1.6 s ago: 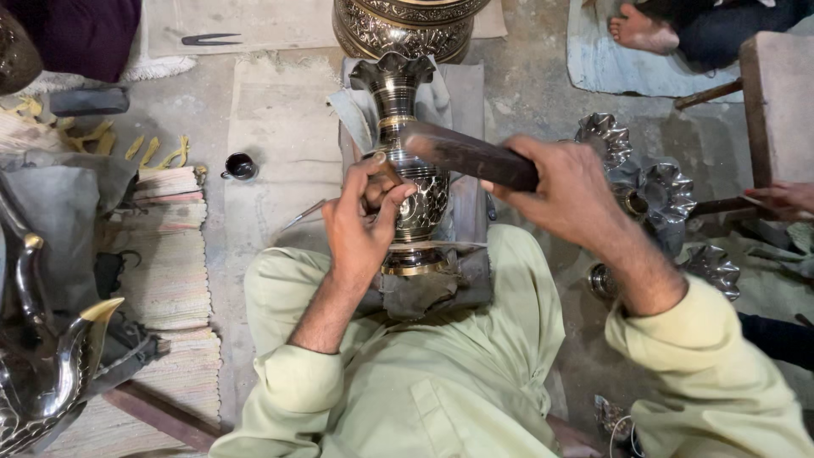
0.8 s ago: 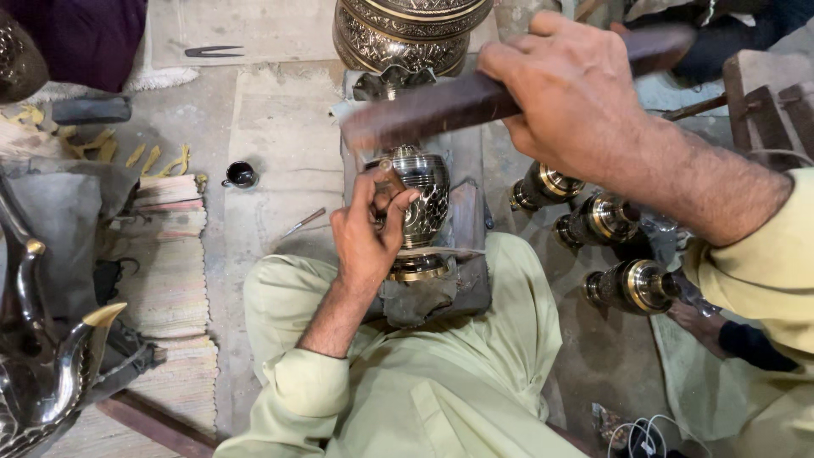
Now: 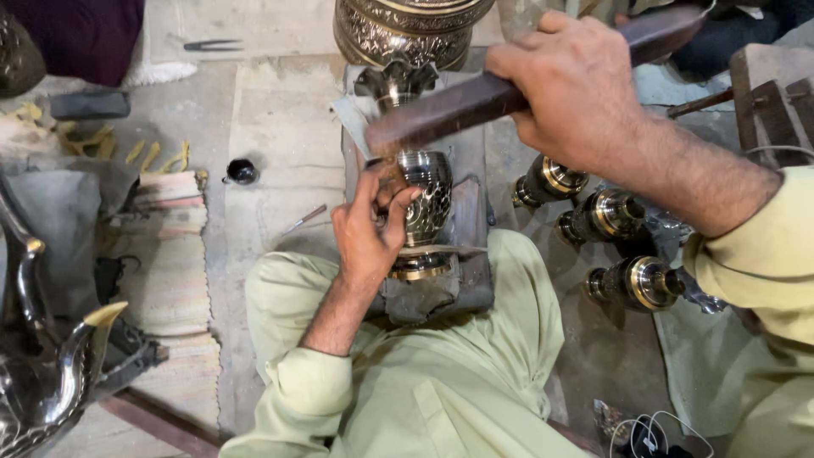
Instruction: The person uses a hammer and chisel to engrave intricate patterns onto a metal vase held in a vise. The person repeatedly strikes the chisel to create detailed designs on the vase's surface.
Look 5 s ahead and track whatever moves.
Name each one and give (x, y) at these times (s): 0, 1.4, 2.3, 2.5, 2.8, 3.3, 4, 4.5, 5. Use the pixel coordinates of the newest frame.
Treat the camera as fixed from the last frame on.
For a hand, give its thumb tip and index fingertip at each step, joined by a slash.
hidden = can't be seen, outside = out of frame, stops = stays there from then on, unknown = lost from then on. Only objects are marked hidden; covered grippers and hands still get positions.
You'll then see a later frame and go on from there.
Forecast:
dark wooden mallet stick: (532, 84) (534, 95) (537, 102) (540, 94) (547, 116) (536, 108) (543, 110) (559, 130) (498, 245)
small chisel with orange-brown handle: (392, 178) (408, 177) (413, 179) (412, 179) (417, 180) (415, 180) (417, 182) (423, 182) (327, 190)
left hand: (411, 187)/(389, 161) (411, 197)/(405, 158) (405, 200)/(408, 159) (406, 199)/(406, 159) (413, 199)/(409, 167) (415, 198)/(408, 160) (416, 205)/(410, 167) (422, 199)/(417, 169) (348, 206)/(331, 185)
right hand: (521, 102)/(509, 76) (542, 115)/(539, 87) (540, 122)/(542, 93) (525, 116)/(538, 88) (540, 126)/(531, 105) (536, 127)/(539, 103) (552, 123)/(551, 100) (560, 150)/(551, 116) (466, 279)/(485, 250)

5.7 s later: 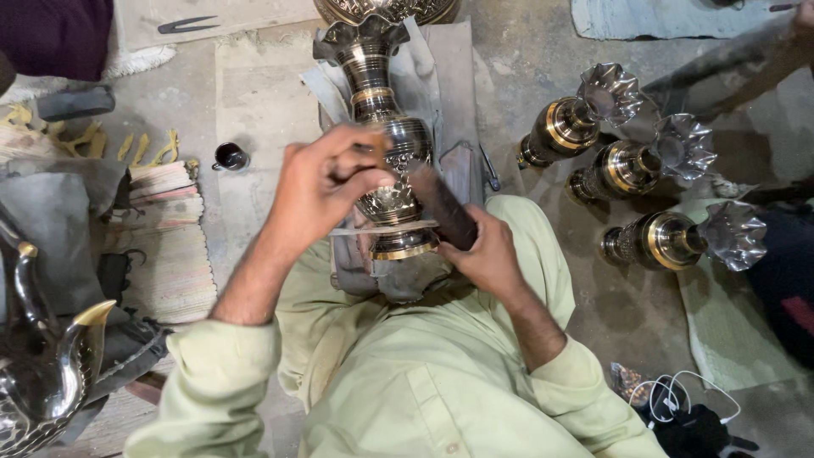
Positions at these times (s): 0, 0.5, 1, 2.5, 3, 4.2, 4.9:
dark wooden mallet stick: (450, 216) (489, 231) (521, 231) (539, 222) (563, 227) (532, 186) (561, 141)
small chisel with orange-brown handle: (378, 153) (442, 179) (443, 186) (445, 186) (441, 194) (432, 166) (427, 164)
left hand: (383, 176)/(381, 135) (426, 196)/(444, 165) (425, 200)/(440, 173) (428, 201)/(445, 177) (423, 206)/(443, 179) (428, 187)/(431, 152) (406, 175)/(427, 149)
right hand: (440, 247)/(452, 225) (475, 260)/(483, 234) (519, 243)/(548, 206) (529, 245)/(552, 214) (538, 237)/(562, 202) (521, 203)/(540, 179) (549, 165)/(552, 126)

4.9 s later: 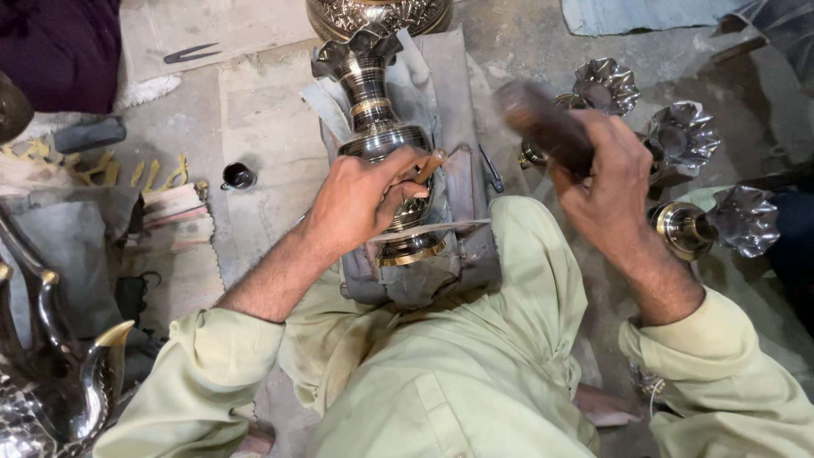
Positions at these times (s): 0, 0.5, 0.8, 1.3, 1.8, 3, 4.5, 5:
dark wooden mallet stick: (562, 140) (552, 156) (552, 146) (577, 135) (551, 163) (508, 207) (473, 59) (465, 59)
small chisel with orange-brown handle: (425, 172) (427, 171) (430, 171) (430, 174) (433, 174) (394, 149) (359, 155) (363, 152)
left hand: (404, 184)/(424, 157) (417, 187)/(426, 157) (409, 186)/(427, 155) (406, 187)/(429, 160) (407, 193)/(427, 165) (402, 178)/(392, 137) (376, 171)/(352, 146) (376, 170)/(352, 138)
right hand: (552, 166)/(552, 125) (544, 158)/(554, 127) (546, 164)/(557, 123) (546, 165)/(560, 133) (556, 173)/(557, 134) (495, 240)/(498, 220) (484, 71)/(473, 53) (466, 72)/(459, 51)

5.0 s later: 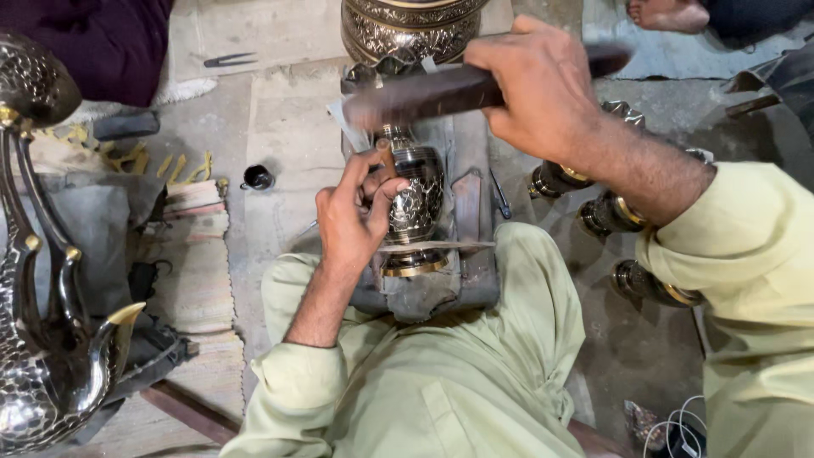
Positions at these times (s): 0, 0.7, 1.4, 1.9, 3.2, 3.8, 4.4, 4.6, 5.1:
dark wooden mallet stick: (490, 85) (489, 83) (519, 87) (522, 94) (545, 110) (534, 100) (532, 206) (517, 248) (542, 217)
small chisel with orange-brown handle: (387, 162) (390, 163) (374, 165) (403, 167) (409, 169) (403, 166) (421, 155) (451, 177) (462, 181)
left hand: (397, 179)/(378, 148) (400, 183)/(381, 151) (390, 180)/(368, 148) (395, 189)/(390, 153) (390, 193)/(398, 156) (399, 186)/(396, 148) (421, 182)/(425, 149) (442, 197)/(456, 166) (447, 201)/(458, 172)
right hand: (489, 97)/(485, 78) (487, 98)/(486, 70) (521, 103)/(511, 81) (530, 112)/(514, 85) (542, 125)/(535, 96) (535, 116)/(534, 87) (504, 232)/(514, 215) (503, 262)/(499, 240) (532, 240)/(561, 203)

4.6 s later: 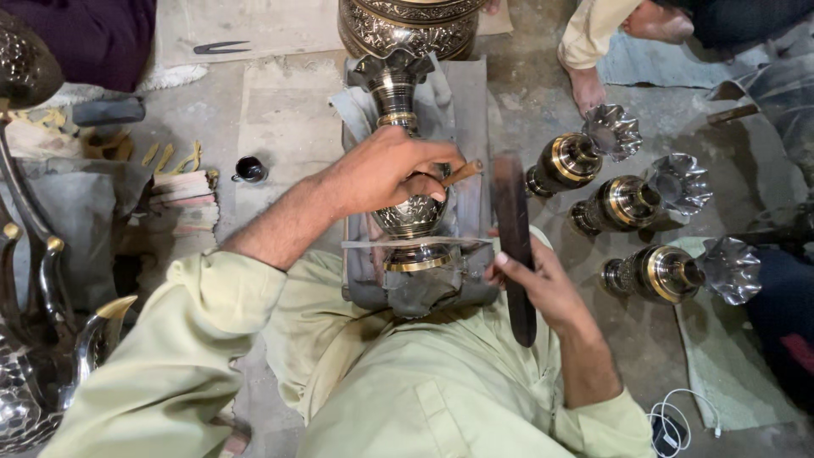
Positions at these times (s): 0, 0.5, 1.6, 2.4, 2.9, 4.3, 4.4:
dark wooden mallet stick: (514, 248) (541, 218) (563, 220) (583, 222) (532, 218) (565, 200) (578, 199)
small chisel with orange-brown handle: (455, 176) (465, 180) (462, 186) (458, 187) (442, 188) stops
left hand: (446, 196)/(460, 165) (449, 200)/(461, 171) (445, 202)/(466, 173) (447, 205)/(463, 173) (425, 201)/(440, 174) (413, 190)/(442, 178) (417, 193)/(443, 180)
right hand: (501, 262)/(496, 240) (531, 240)/(560, 204) (537, 232)/(569, 199) (548, 231)/(577, 200) (519, 236)/(541, 208) (569, 214)/(567, 177) (570, 214)/(572, 175)

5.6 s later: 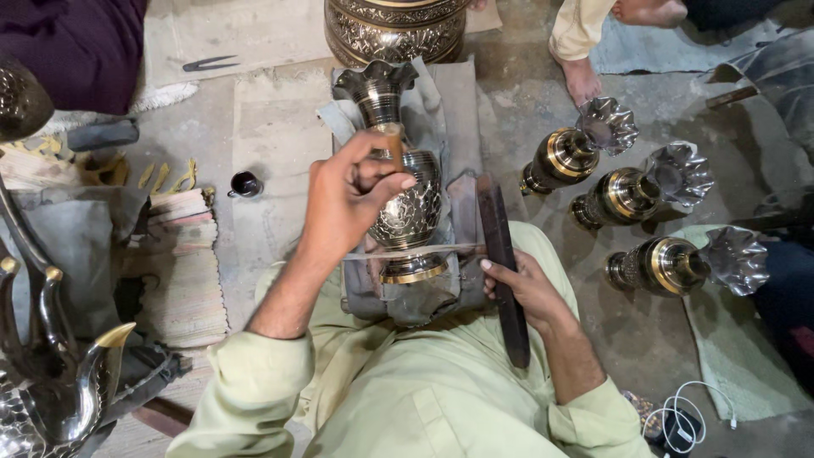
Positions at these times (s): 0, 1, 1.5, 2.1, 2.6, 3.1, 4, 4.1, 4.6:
dark wooden mallet stick: (504, 270) (530, 107) (516, 83) (524, 92) (529, 70) (523, 79) (542, 129) (544, 139) (565, 101)
small chisel with orange-brown handle: (396, 151) (404, 152) (404, 149) (408, 146) (403, 148) (410, 141) (436, 155) stops
left hand: (406, 178)/(396, 145) (403, 169)/(400, 134) (414, 171)/(397, 130) (411, 170)/(400, 135) (412, 176)/(398, 134) (416, 172)/(398, 140) (431, 177)/(429, 148) (431, 175)/(434, 144) (433, 176)/(434, 143)
right hand: (486, 260)/(479, 253) (522, 112)/(522, 82) (517, 105)/(519, 82) (519, 107)/(521, 81) (534, 93)/(532, 61) (533, 105)/(540, 70) (539, 151)/(545, 131) (539, 156)/(545, 132) (523, 139)/(538, 120)

